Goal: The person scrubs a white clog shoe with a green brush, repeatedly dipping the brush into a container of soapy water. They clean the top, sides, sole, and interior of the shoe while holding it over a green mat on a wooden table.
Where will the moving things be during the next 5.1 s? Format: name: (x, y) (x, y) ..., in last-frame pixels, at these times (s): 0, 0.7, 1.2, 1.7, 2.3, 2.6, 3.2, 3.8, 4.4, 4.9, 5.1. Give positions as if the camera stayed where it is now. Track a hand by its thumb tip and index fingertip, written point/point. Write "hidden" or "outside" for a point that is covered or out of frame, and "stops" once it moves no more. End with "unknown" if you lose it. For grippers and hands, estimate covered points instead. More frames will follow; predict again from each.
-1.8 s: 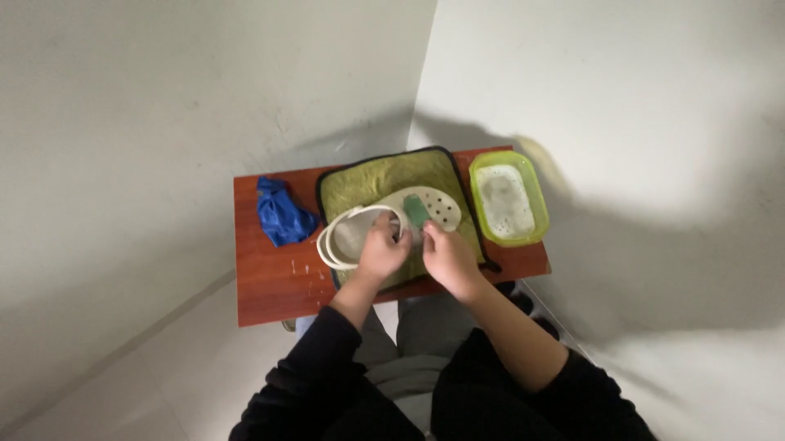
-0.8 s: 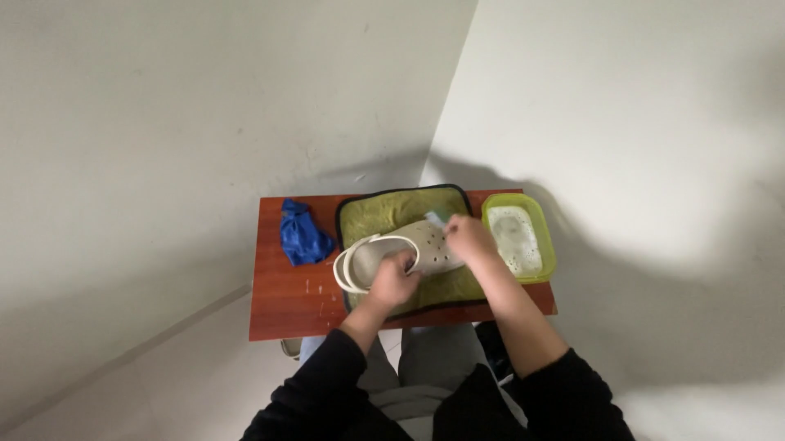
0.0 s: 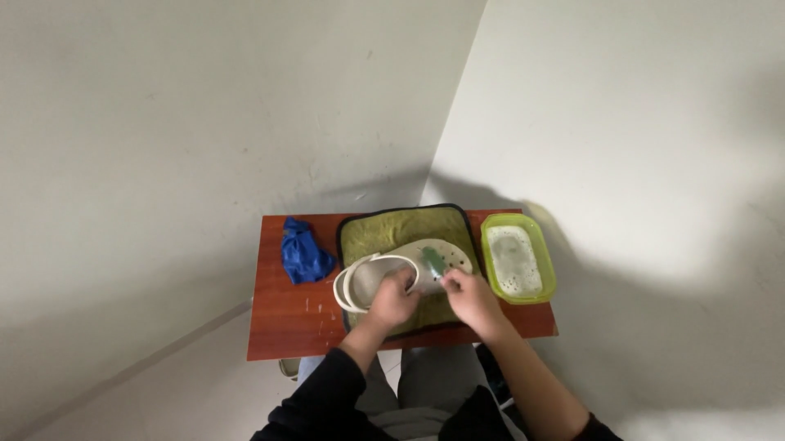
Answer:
green scrub brush: (437, 265) (468, 265) (446, 278) (470, 269) (444, 284) (428, 293) (465, 278) (473, 273) (467, 276) (435, 290) (427, 289)
left hand: (423, 290)/(417, 283) (425, 287)/(414, 268) (422, 273)/(418, 271) (414, 268)/(411, 265) stops
right hand: (443, 287)/(440, 287) (468, 289)/(470, 288) (445, 303)/(447, 306) (462, 295)/(461, 293) (446, 311)/(443, 305) (440, 318)/(434, 311) (463, 302)/(462, 300) (467, 300)/(466, 298) (469, 301)/(465, 296) (449, 315)/(441, 310) (433, 316)/(431, 315)

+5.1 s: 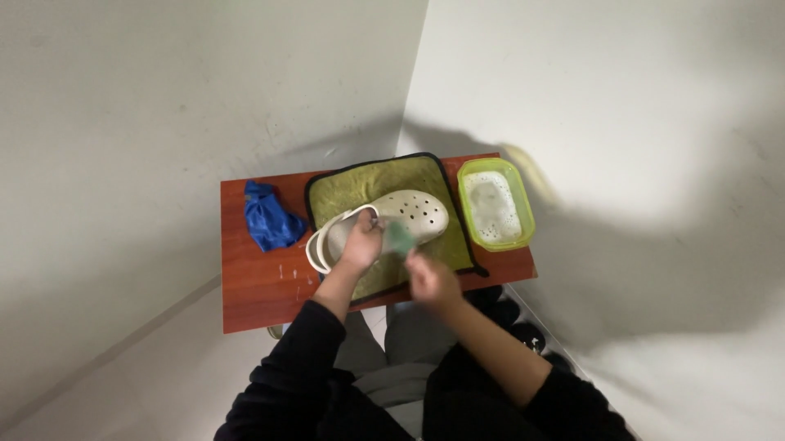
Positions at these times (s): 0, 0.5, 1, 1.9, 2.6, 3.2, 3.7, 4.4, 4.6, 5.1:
green scrub brush: (402, 243) (439, 214) (414, 228) (405, 216) (417, 193) (445, 210) (437, 222) (486, 221) (494, 219) (499, 209)
left hand: (382, 223)/(381, 219) (384, 223)/(381, 217) (391, 224)/(387, 220) (405, 245)/(392, 243) (402, 246)/(390, 242) (399, 234)/(387, 233) (398, 234)/(388, 235) (332, 269)/(333, 256) (335, 262)/(332, 249) (327, 234)/(329, 233)
right hand: (410, 269)/(408, 268) (441, 241)/(440, 241) (414, 254)/(415, 255) (410, 239)/(406, 235) (423, 213)/(420, 214) (447, 230)/(450, 228) (439, 250)/(439, 247) (486, 240)/(492, 231) (498, 230)/(501, 226) (501, 218)/(499, 215)

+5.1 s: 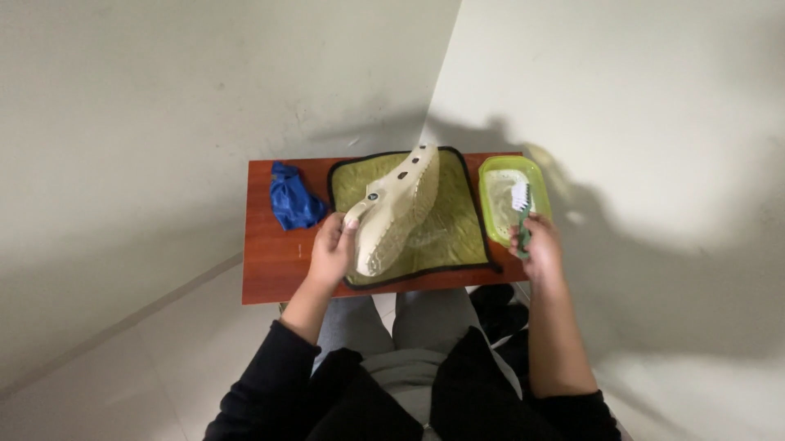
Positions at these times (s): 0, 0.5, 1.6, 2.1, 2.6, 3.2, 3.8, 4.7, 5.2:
green scrub brush: (524, 211) (392, 236) (408, 227) (394, 248) (386, 253) (378, 240) (383, 253) (412, 215) (410, 218)
left hand: (353, 221)/(354, 221) (351, 210)/(354, 224) (356, 206)/(358, 220) (355, 204)/(357, 217) (347, 201)/(350, 208) (351, 207)/(354, 215) (349, 209)/(354, 216) (353, 213)/(307, 199) (372, 239)/(346, 209)
right hand: (525, 219)/(523, 217) (404, 255)/(402, 251) (419, 251)/(416, 252) (407, 273)/(404, 274) (399, 279)/(395, 282) (389, 267)/(384, 268) (400, 280)/(396, 279) (418, 240)/(416, 240) (418, 242)/(417, 245)

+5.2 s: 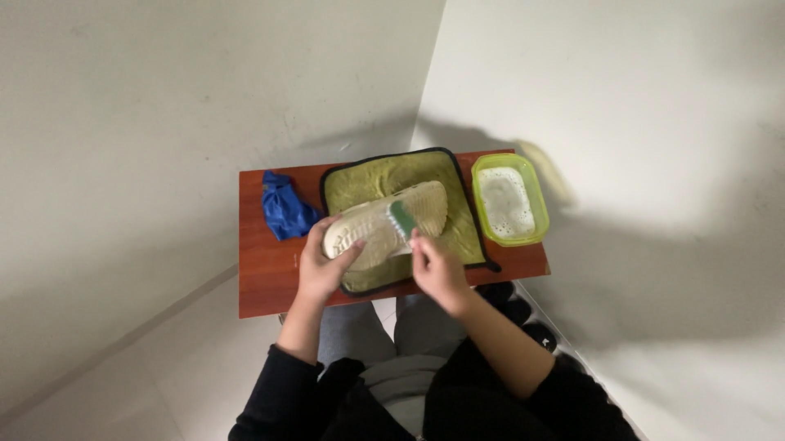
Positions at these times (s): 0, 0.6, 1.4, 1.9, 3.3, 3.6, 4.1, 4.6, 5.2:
white clog shoe: (385, 225) (388, 229) (393, 236) (396, 239) (400, 243) (401, 240) (395, 240) (395, 236) (387, 231)
green scrub brush: (404, 223) (411, 217) (458, 200) (416, 237) (414, 227) (413, 219) (456, 204) (430, 211) (444, 196)
left hand: (366, 246)/(339, 217) (360, 257)/(340, 227) (364, 271)/(351, 237) (375, 280)/(366, 249) (381, 286)/(381, 254) (384, 282)/(385, 250) (379, 282)/(380, 249) (376, 278)/(369, 246) (359, 249)/(338, 225)
right hand: (413, 247)/(412, 249) (421, 246)/(415, 245) (464, 221)/(463, 218) (428, 263)/(426, 262) (424, 257)/(419, 252) (420, 248)/(415, 246) (467, 229)/(462, 225) (445, 246)/(436, 242) (448, 215)/(447, 213)

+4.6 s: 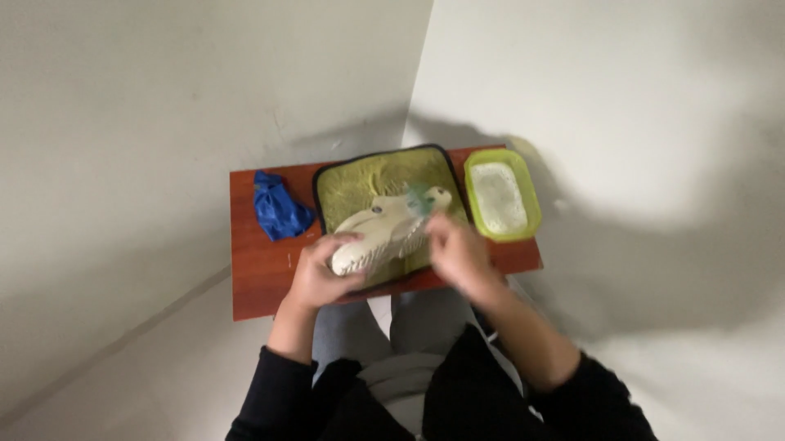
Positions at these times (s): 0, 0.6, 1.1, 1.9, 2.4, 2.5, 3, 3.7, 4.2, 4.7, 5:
white clog shoe: (386, 230) (378, 226) (371, 222) (370, 222) (369, 223) (369, 222) stops
green scrub brush: (421, 205) (434, 189) (390, 218) (429, 203) (448, 222) (442, 215) (419, 224) (432, 190) (427, 183) (432, 191) (410, 220)
left hand: (368, 273)/(360, 241) (351, 244)/(329, 221) (331, 234)/(313, 224) (332, 234)/(313, 223) (330, 233)/(311, 223) (328, 233)/(310, 223) (329, 232)/(311, 223) (329, 232)/(310, 223) (331, 231)/(311, 221) stops
right hand: (436, 239)/(427, 235) (439, 208)/(438, 206) (402, 246)/(397, 244) (433, 228)/(430, 228) (455, 239)/(452, 238) (445, 237)/(443, 234) (419, 249)/(418, 252) (436, 204)/(435, 208) (428, 199)/(427, 204) (433, 212)/(430, 214) (418, 248)/(414, 244)

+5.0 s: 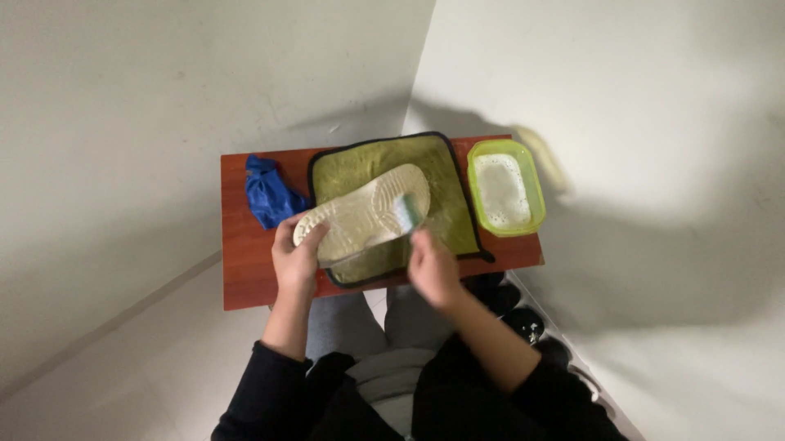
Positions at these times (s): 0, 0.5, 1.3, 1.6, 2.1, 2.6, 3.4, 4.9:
white clog shoe: (363, 216) (363, 211) (364, 217) (369, 219) (375, 226) (372, 230) (420, 191) (397, 200)
green scrub brush: (410, 217) (407, 213) (413, 196) (429, 181) (456, 210) (452, 208) (423, 228) (441, 186)
left hand: (324, 223)/(307, 215) (325, 222)/(304, 215) (331, 230)/(310, 220) (341, 239)/(316, 223) (321, 268)/(324, 221) (417, 253)/(409, 202) (433, 216)/(397, 186) (410, 226)/(362, 190)
right hand: (416, 247)/(413, 243) (411, 244)/(408, 240) (414, 226)/(411, 223) (433, 199)/(434, 203) (460, 217)/(457, 221) (459, 221)/(457, 221) (440, 253)/(436, 244) (446, 209)/(442, 216)

